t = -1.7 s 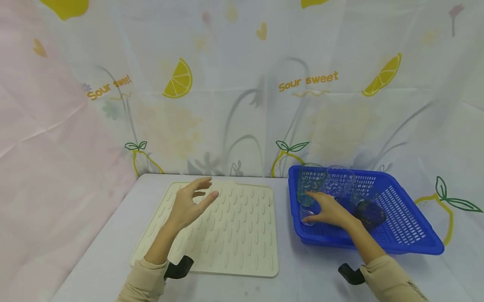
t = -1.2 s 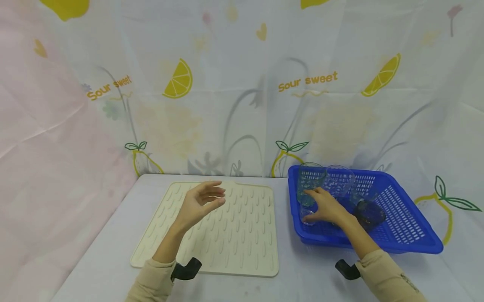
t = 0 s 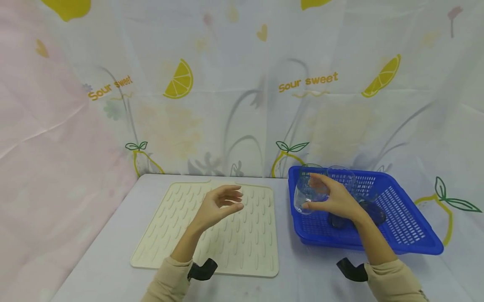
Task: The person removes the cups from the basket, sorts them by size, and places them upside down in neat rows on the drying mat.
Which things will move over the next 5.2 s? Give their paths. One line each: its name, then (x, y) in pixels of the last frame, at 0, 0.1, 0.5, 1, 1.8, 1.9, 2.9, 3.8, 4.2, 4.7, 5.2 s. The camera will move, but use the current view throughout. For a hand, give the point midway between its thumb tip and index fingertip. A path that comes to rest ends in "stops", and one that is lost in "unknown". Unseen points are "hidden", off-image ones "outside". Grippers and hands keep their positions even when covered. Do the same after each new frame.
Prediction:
small clear glass: (307, 197) (303, 194) (292, 189) (271, 194) (267, 192) (265, 191) (266, 199) (240, 185) (223, 180) (207, 179) (193, 187)
left hand: (237, 198) (240, 198) (252, 196) (264, 192) (263, 186) (260, 185) (247, 216) (148, 241) (139, 256) (141, 259) unknown
right hand: (304, 191) (302, 189) (288, 185) (268, 191) (258, 203) (264, 202) (260, 193) (233, 179) (218, 173) (200, 172) (186, 182)

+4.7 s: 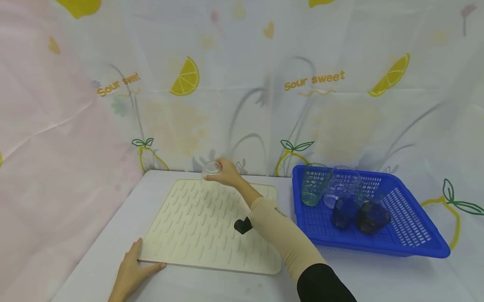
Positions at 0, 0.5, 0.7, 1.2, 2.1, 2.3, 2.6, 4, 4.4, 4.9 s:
small clear glass: (211, 176) (197, 184) (194, 185) (192, 188) stops
right hand: (205, 169) (191, 179) (188, 180) (186, 183) (194, 180) (197, 178) (209, 182) (309, 203) (322, 202) (322, 204)

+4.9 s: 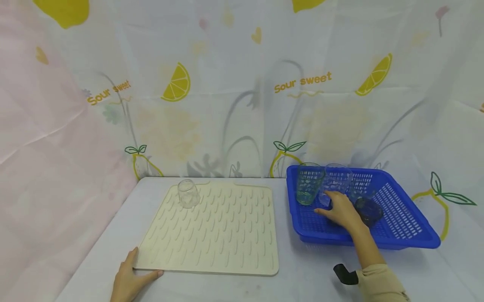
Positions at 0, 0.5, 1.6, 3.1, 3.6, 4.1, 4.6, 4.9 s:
small smoky gray glass: hidden (339, 210) (336, 210) (282, 209) (270, 212) (267, 212) (266, 211) (265, 208)
left hand: (143, 262) (142, 262) (179, 231) (252, 207) (262, 206) (262, 207) (262, 206) (259, 203)
right hand: (317, 203) (330, 206) (330, 206) (279, 206) (267, 209) (262, 209) (257, 217) (255, 220)

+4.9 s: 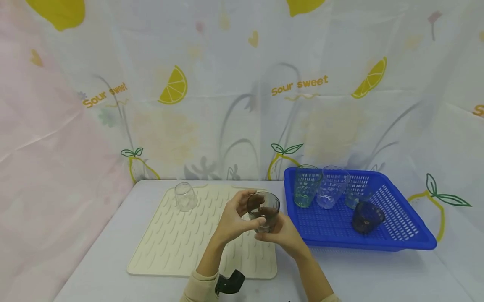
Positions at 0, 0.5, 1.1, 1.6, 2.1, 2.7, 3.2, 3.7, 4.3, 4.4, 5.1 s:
small smoky gray glass: (263, 211) (268, 212) (267, 214) (265, 218) (260, 218) (256, 214) (253, 207) (246, 201) (234, 198) (229, 198) (217, 199)
left hand: (256, 206) (250, 208) (254, 220) (262, 226) (255, 226) (205, 242) (154, 262) (131, 272) (139, 267) stops
right hand: (253, 223) (265, 219) (269, 208) (260, 209) (254, 212) (251, 207) (248, 201) (240, 194) (227, 191) (223, 191) (211, 193)

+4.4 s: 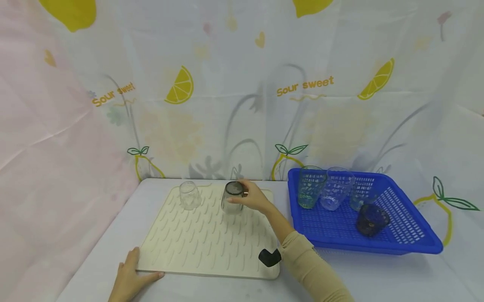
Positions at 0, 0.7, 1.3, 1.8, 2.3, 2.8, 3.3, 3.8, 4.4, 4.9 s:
small smoky gray glass: (233, 197) (221, 198) (213, 197) (208, 200) stops
right hand: (227, 190) (215, 192) (206, 192) (200, 195) (202, 198) (205, 203) (212, 203) (221, 204) (240, 209) (263, 209)

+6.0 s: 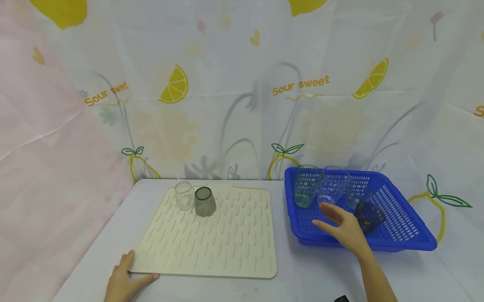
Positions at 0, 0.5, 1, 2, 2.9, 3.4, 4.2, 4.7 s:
small smoky gray glass: (369, 217) (369, 217) (369, 217) (367, 218) (365, 217) (362, 218) (360, 209) (359, 208)
right hand: (315, 212) (341, 214) (361, 215) (370, 210) (364, 211) (360, 214) (356, 207) (355, 204)

